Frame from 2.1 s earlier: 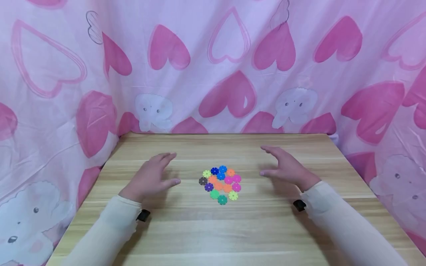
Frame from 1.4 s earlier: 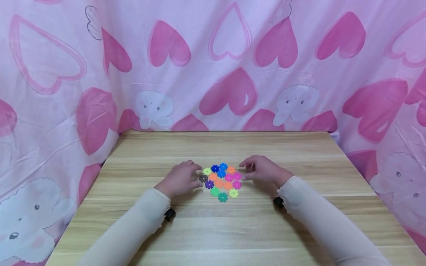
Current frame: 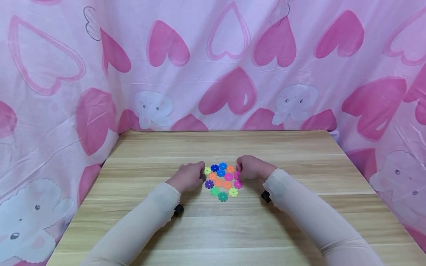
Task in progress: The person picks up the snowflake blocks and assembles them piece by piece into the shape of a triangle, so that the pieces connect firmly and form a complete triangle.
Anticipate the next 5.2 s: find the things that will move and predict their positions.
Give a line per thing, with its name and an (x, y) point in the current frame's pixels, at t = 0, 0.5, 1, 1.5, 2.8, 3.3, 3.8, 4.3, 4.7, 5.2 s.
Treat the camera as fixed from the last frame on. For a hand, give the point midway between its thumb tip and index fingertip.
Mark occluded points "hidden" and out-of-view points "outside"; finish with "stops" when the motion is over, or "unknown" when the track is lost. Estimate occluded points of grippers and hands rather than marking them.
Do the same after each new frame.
brown snowflake block: (204, 177) (207, 172) (211, 168) (212, 172) (209, 167) (209, 168) (208, 168) (208, 166) (210, 169) (210, 169)
pink snowflake block: (238, 175) (235, 173) (229, 169) (224, 170) (219, 167) (219, 166) (218, 166) (217, 165) (219, 168) (218, 169)
magenta snowflake block: (238, 185) (238, 185) (238, 185) (238, 185) (238, 185) (237, 184) (239, 185) (232, 164) (229, 167) (227, 169)
left hand: (204, 179) (206, 174) (208, 170) (211, 174) (208, 169) (209, 169) (208, 169) (207, 168) (209, 170) (209, 171)
right hand: (240, 178) (235, 175) (229, 171) (224, 173) (230, 172) (238, 186) (241, 188) (232, 164) (228, 167) (226, 170)

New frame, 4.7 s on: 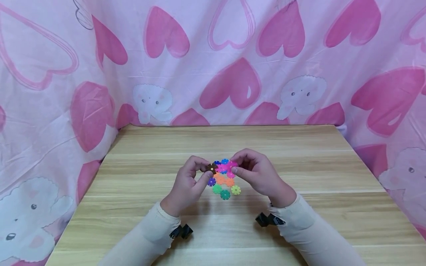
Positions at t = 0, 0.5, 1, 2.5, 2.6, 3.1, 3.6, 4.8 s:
brown snowflake block: (212, 168) (212, 169) (202, 175) (200, 175) (199, 174) (198, 175) (200, 177) (196, 175)
pink snowflake block: (222, 168) (221, 169) (211, 172) (210, 173) (208, 172) (207, 172) (208, 174) (204, 172)
magenta snowflake block: (232, 166) (229, 168) (220, 170) (219, 171) (217, 170) (216, 170) (217, 172) (213, 170)
yellow snowflake block: (236, 190) (236, 190) (236, 190) (236, 187) (233, 178) (229, 168) (229, 171) (223, 168)
right hand: (231, 166) (229, 169) (228, 170) (236, 188) (232, 180) (228, 170) (227, 174) (225, 186)

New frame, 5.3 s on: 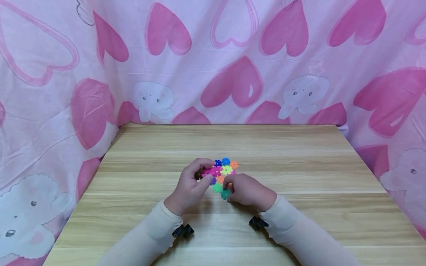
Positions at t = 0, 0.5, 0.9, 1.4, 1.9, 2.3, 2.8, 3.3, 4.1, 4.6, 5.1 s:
brown snowflake block: (198, 176) (198, 176) (195, 173) (196, 173) (197, 175) (191, 161) (194, 152) (200, 153) (206, 157) (207, 158) (214, 163)
pink snowflake block: (207, 173) (206, 173) (203, 170) (204, 171) (205, 173) (201, 162) (200, 160) (202, 161) (207, 165) (208, 166) (214, 171)
magenta snowflake block: (216, 171) (216, 171) (213, 167) (213, 169) (214, 170) (209, 164) (206, 166) (206, 170) (210, 175) (211, 176) (216, 180)
yellow snowflake block: (226, 170) (226, 170) (223, 166) (223, 167) (224, 170) (218, 167) (209, 175) (206, 179) (208, 183) (208, 184) (213, 188)
dark green snowflake block: (226, 194) (228, 196) (233, 161) (233, 164) (232, 167) (226, 167) (213, 181) (207, 186) (209, 191) (209, 192) (213, 195)
orange snowflake block: (230, 181) (230, 181) (230, 181) (230, 181) (230, 181) (230, 181) (231, 182) (231, 182) (237, 187) (231, 171) (228, 165)
left hand: (214, 171) (213, 171) (211, 168) (211, 169) (212, 171) (200, 157) (198, 153) (203, 153) (210, 159) (210, 160) (217, 166)
right hand: (226, 199) (228, 198) (233, 163) (234, 163) (232, 167) (227, 168) (220, 180) (231, 181) (239, 190) (229, 172) (228, 167)

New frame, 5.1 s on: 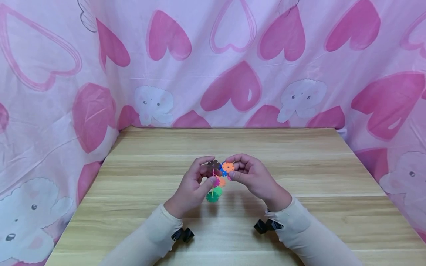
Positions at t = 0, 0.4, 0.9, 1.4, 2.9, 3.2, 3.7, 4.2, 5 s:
brown snowflake block: (214, 166) (216, 168) (218, 171) (217, 167) (208, 160) (207, 159) (207, 160) (208, 161) (210, 164)
pink snowflake block: (214, 174) (216, 176) (217, 178) (215, 175) (208, 167) (207, 167) (207, 167) (208, 169) (210, 172)
orange snowflake block: (228, 167) (228, 168) (227, 170) (225, 167) (218, 160) (217, 160) (217, 160) (218, 161) (219, 164)
light green snowflake block: (218, 191) (218, 191) (218, 191) (218, 191) (226, 196) (229, 199) (227, 189) (230, 163) (229, 164)
left hand: (216, 169) (219, 171) (220, 171) (219, 168) (210, 162) (210, 162) (209, 162) (211, 164) (214, 168)
right hand: (227, 169) (227, 170) (226, 173) (225, 169) (225, 201) (229, 203) (227, 190) (233, 162) (231, 165)

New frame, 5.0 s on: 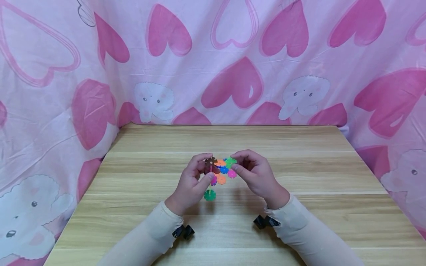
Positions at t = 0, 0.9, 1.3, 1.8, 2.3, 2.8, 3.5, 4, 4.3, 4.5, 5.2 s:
brown snowflake block: (210, 163) (207, 171) (200, 167) (203, 169) (204, 169) (200, 169) (201, 172) (202, 174) (203, 174) (203, 174) (201, 171)
magenta snowflake block: (214, 180) (212, 191) (208, 185) (210, 186) (210, 187) (207, 186) (208, 188) (209, 190) (209, 191) (209, 192) (208, 187)
yellow snowflake block: (210, 188) (208, 199) (205, 195) (206, 197) (206, 197) (204, 196) (206, 197) (205, 199) (205, 199) (206, 200) (205, 197)
dark green snowflake block: (210, 195) (209, 206) (207, 201) (208, 202) (208, 202) (206, 202) (207, 203) (205, 205) (206, 205) (207, 206) (206, 202)
orange snowflake block: (220, 163) (215, 173) (209, 166) (212, 169) (213, 170) (210, 168) (210, 170) (211, 171) (211, 171) (211, 172) (208, 169)
light green snowflake block: (230, 163) (224, 171) (218, 165) (222, 168) (222, 169) (218, 167) (220, 168) (220, 171) (220, 171) (221, 171) (218, 166)
pink snowflake block: (232, 174) (232, 174) (232, 174) (233, 174) (239, 182) (241, 179) (232, 166) (231, 171) (231, 171) (232, 171) (228, 166)
right hand: (232, 163) (225, 171) (233, 160) (232, 179) (240, 187) (237, 183) (230, 167) (228, 173) (227, 173) (227, 173) (234, 164)

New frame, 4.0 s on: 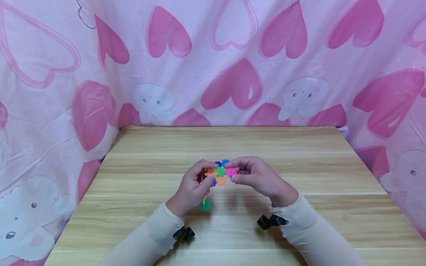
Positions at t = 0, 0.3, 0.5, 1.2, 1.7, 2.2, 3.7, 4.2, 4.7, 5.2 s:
brown snowflake block: (202, 174) (202, 174) (203, 175) (200, 172) (200, 173) (201, 174) (197, 171) (198, 171) (198, 172) (193, 168)
magenta snowflake block: (208, 191) (208, 191) (209, 193) (208, 188) (208, 189) (208, 190) (204, 187) (204, 188) (205, 189) (201, 184)
orange snowflake block: (210, 172) (210, 172) (211, 173) (208, 170) (208, 170) (210, 172) (205, 168) (206, 169) (206, 170) (201, 165)
light green snowflake block: (220, 171) (220, 171) (220, 171) (218, 167) (218, 168) (220, 169) (215, 166) (216, 167) (216, 168) (209, 162)
pink snowflake block: (231, 171) (230, 171) (231, 171) (228, 167) (228, 168) (230, 169) (224, 165) (224, 167) (224, 169) (219, 161)
orange snowflake block: (234, 166) (234, 166) (234, 166) (234, 166) (236, 173) (238, 179) (235, 164) (233, 166) (232, 169) (227, 159)
left hand: (217, 173) (217, 173) (218, 173) (216, 169) (216, 169) (216, 170) (211, 167) (212, 168) (213, 169) (206, 163)
right hand: (228, 174) (227, 173) (227, 173) (233, 165) (233, 175) (239, 183) (235, 163) (233, 166) (230, 168) (228, 167)

